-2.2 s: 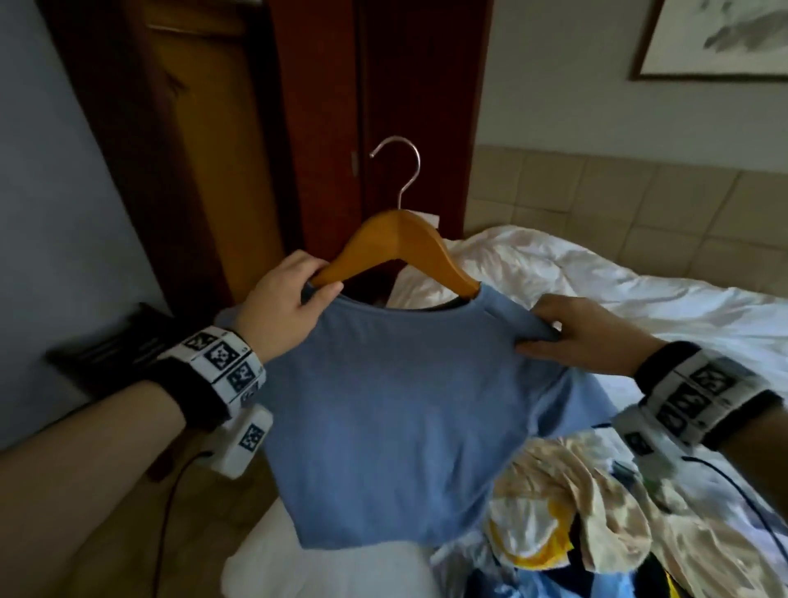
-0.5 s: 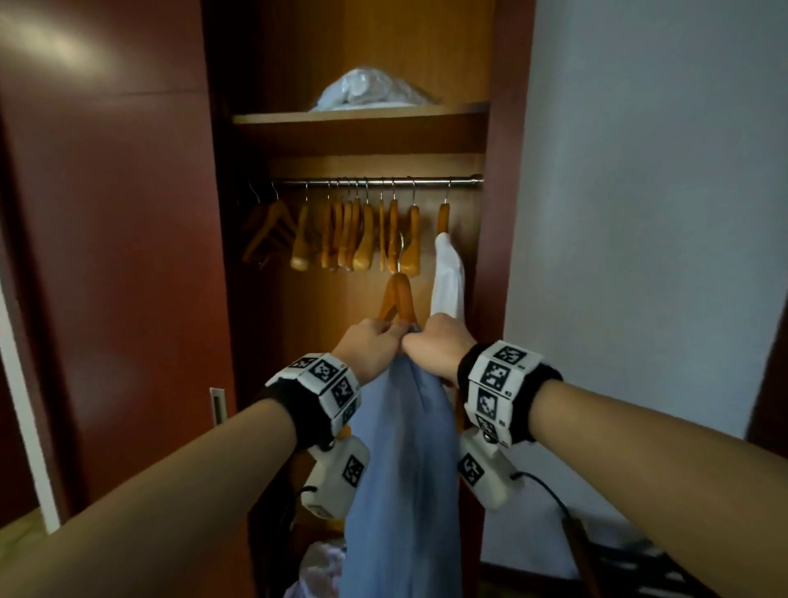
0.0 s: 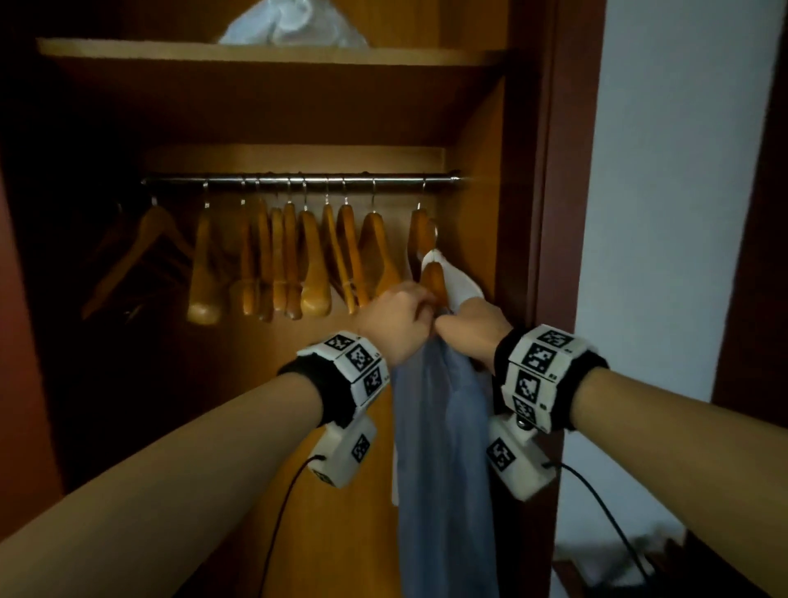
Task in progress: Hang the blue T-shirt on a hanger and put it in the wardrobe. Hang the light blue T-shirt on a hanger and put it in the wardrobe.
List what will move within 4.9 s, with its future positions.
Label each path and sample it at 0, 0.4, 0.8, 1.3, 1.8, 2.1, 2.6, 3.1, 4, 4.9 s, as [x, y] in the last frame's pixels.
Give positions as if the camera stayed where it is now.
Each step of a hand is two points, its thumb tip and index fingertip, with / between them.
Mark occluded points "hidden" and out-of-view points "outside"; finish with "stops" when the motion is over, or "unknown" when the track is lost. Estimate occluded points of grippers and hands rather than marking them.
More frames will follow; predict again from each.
blue T-shirt: [443, 462] [429, 397] [405, 382] [407, 389] [405, 386] [394, 417] [394, 417] [394, 417] hidden hidden
wooden hanger: [432, 281] [418, 217] [402, 215] [398, 226] [399, 226] [396, 223] [396, 223] [396, 223] hidden hidden
wide-shouldered wooden hanger: [378, 247] [378, 247] [373, 235] [374, 238] [377, 233] [385, 210] [355, 272] [422, 365] hidden hidden
left hand: [426, 305]/[440, 301] [395, 271]/[397, 254] [393, 286]/[383, 270] [409, 310]/[385, 275] [399, 266]/[375, 254] [398, 268]/[374, 240] [316, 321]/[320, 311] [400, 380]/[379, 337] unknown
right hand: [441, 327]/[444, 322] [405, 242]/[414, 251] [390, 243]/[397, 244] [390, 252]/[403, 255] [397, 253]/[408, 266] [377, 223]/[380, 259] [329, 328]/[337, 312] outside/[444, 596] unknown

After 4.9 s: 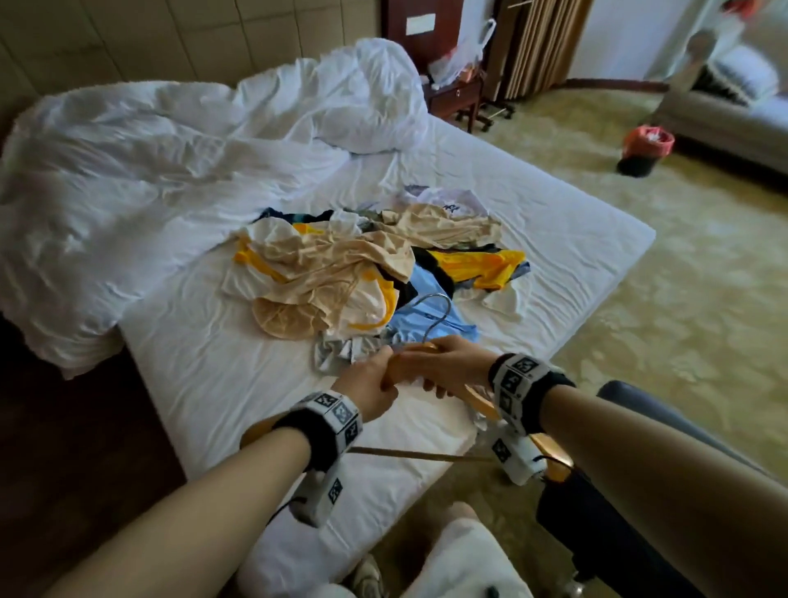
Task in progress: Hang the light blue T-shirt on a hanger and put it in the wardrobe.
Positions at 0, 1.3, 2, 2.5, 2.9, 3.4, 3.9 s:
wide-shouldered wooden hanger: [416, 358] [481, 280] [452, 201] [431, 144] [425, 153] [407, 130] [401, 138]
light blue printed T-shirt: [425, 314] [426, 311] [434, 247] [404, 210] [379, 226] [382, 191] [403, 205]
left hand: [393, 386]/[397, 360] [447, 341]/[448, 345] [428, 211]/[431, 211] [418, 124]/[422, 137] [379, 177]/[386, 182] [403, 85]/[419, 85] [422, 124]/[431, 127]
right hand: [398, 356]/[411, 370] [480, 274]/[478, 277] [445, 221]/[446, 194] [421, 162]/[423, 133] [415, 174]/[417, 143] [392, 151]/[401, 118] [406, 163]/[399, 154]

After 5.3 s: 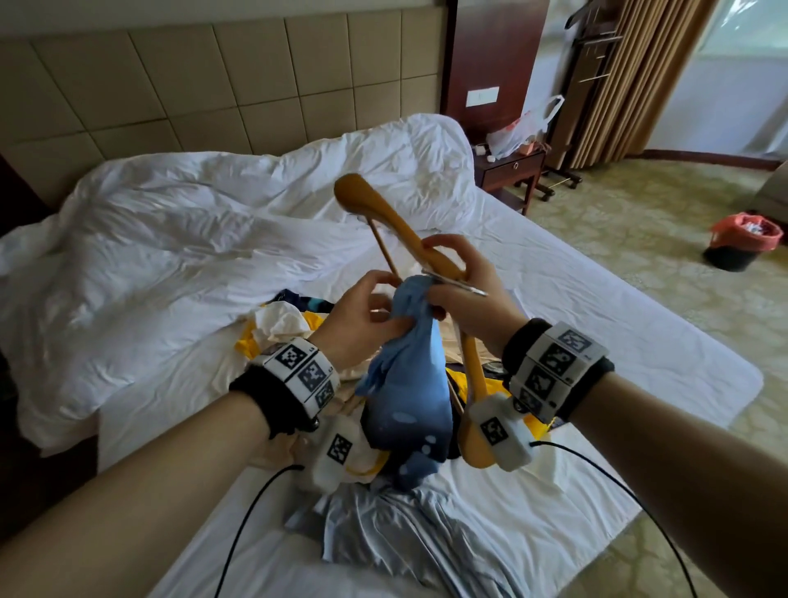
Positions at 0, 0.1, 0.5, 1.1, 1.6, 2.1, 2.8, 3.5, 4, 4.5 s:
wide-shouldered wooden hanger: [441, 265] [454, 242] [475, 218] [540, 188] [559, 234] [540, 279] [594, 157] [463, 350] [452, 369] [410, 351]
light blue printed T-shirt: [410, 382] [419, 369] [433, 356] [450, 362] [415, 384] [423, 383] [394, 412] [399, 417] [414, 435] [398, 468]
left hand: [412, 323]/[405, 291] [402, 345]/[410, 320] [431, 308]/[421, 262] [393, 361]/[380, 362] [342, 338]/[356, 342] [343, 324]/[369, 290] [364, 331]/[381, 320] [262, 317]/[270, 315] [276, 318]/[318, 303] [380, 377]/[372, 358]
right hand: [424, 294]/[420, 250] [441, 275]/[436, 227] [464, 257]/[439, 196] [527, 225]/[528, 168] [537, 259]/[542, 215] [525, 297]/[524, 256] [543, 213]/[548, 175] [469, 374]/[441, 342] [470, 385]/[449, 390] [426, 382]/[411, 372]

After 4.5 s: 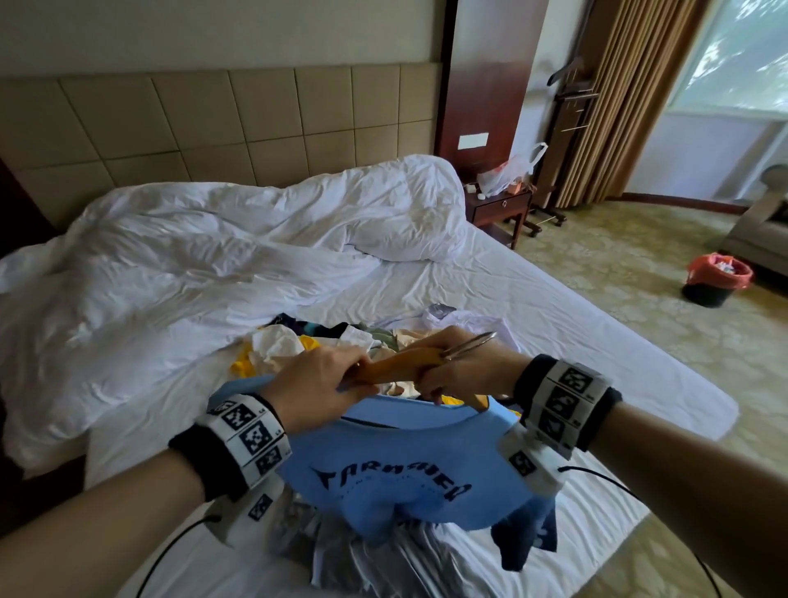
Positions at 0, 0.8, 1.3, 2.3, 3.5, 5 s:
wide-shouldered wooden hanger: [406, 364] [389, 333] [283, 352] hidden hidden hidden
light blue printed T-shirt: [394, 469] [402, 460] [372, 461] hidden hidden hidden
left hand: [379, 387]/[371, 371] [342, 380]/[346, 371] [248, 419]/[242, 420] unknown
right hand: [420, 390]/[407, 382] [464, 399]/[465, 383] [401, 373]/[410, 357] unknown

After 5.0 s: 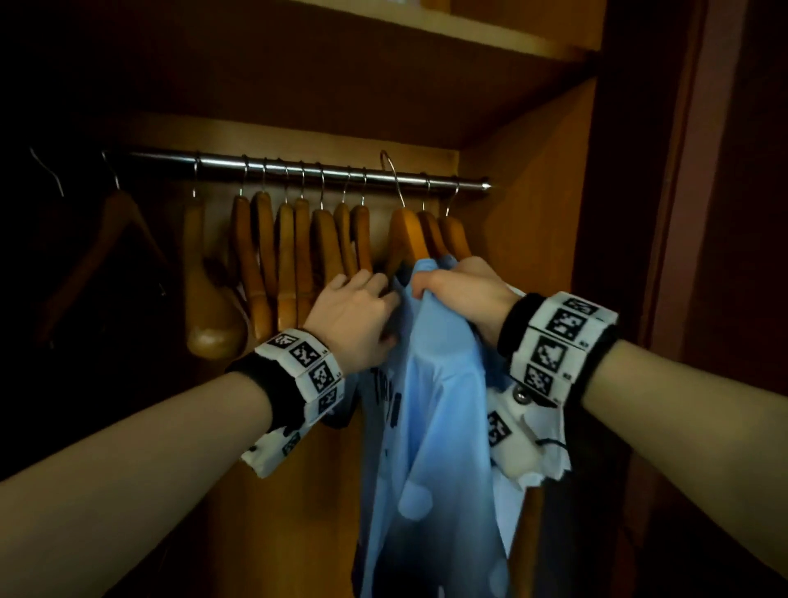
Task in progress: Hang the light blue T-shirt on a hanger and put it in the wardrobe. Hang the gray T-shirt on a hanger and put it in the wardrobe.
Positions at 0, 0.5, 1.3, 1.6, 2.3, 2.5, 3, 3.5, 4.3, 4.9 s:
wide-shouldered wooden hanger: [405, 234] [407, 216] [396, 234] [396, 235] [394, 236] [394, 236] hidden hidden hidden hidden
light blue printed T-shirt: [431, 444] [407, 369] [456, 410] [436, 497] [436, 497] [436, 497] hidden hidden hidden hidden
slim wooden hanger: [362, 234] [371, 228] [389, 226] [405, 238] outside outside hidden hidden hidden hidden
left hand: [401, 335]/[397, 303] [388, 312]/[380, 262] [398, 309]/[400, 263] [418, 358]/[411, 302] outside/[478, 539] outside unknown
right hand: [407, 289]/[418, 284] [400, 251]/[413, 251] [411, 257]/[418, 286] [388, 285]/[399, 302] outside unknown

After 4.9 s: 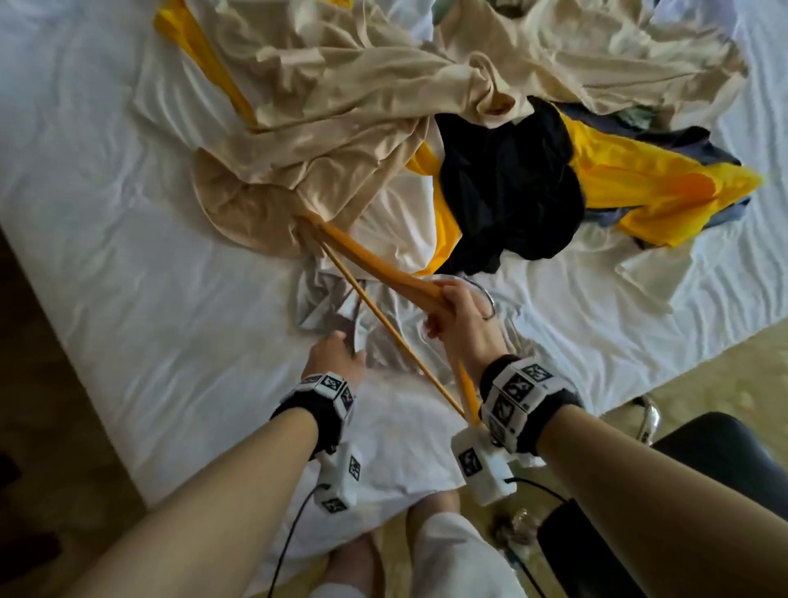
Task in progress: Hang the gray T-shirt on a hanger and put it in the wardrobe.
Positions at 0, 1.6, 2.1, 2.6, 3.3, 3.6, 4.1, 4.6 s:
gray T-shirt: [382, 323] hidden hidden hidden [255, 323] [283, 326] hidden hidden

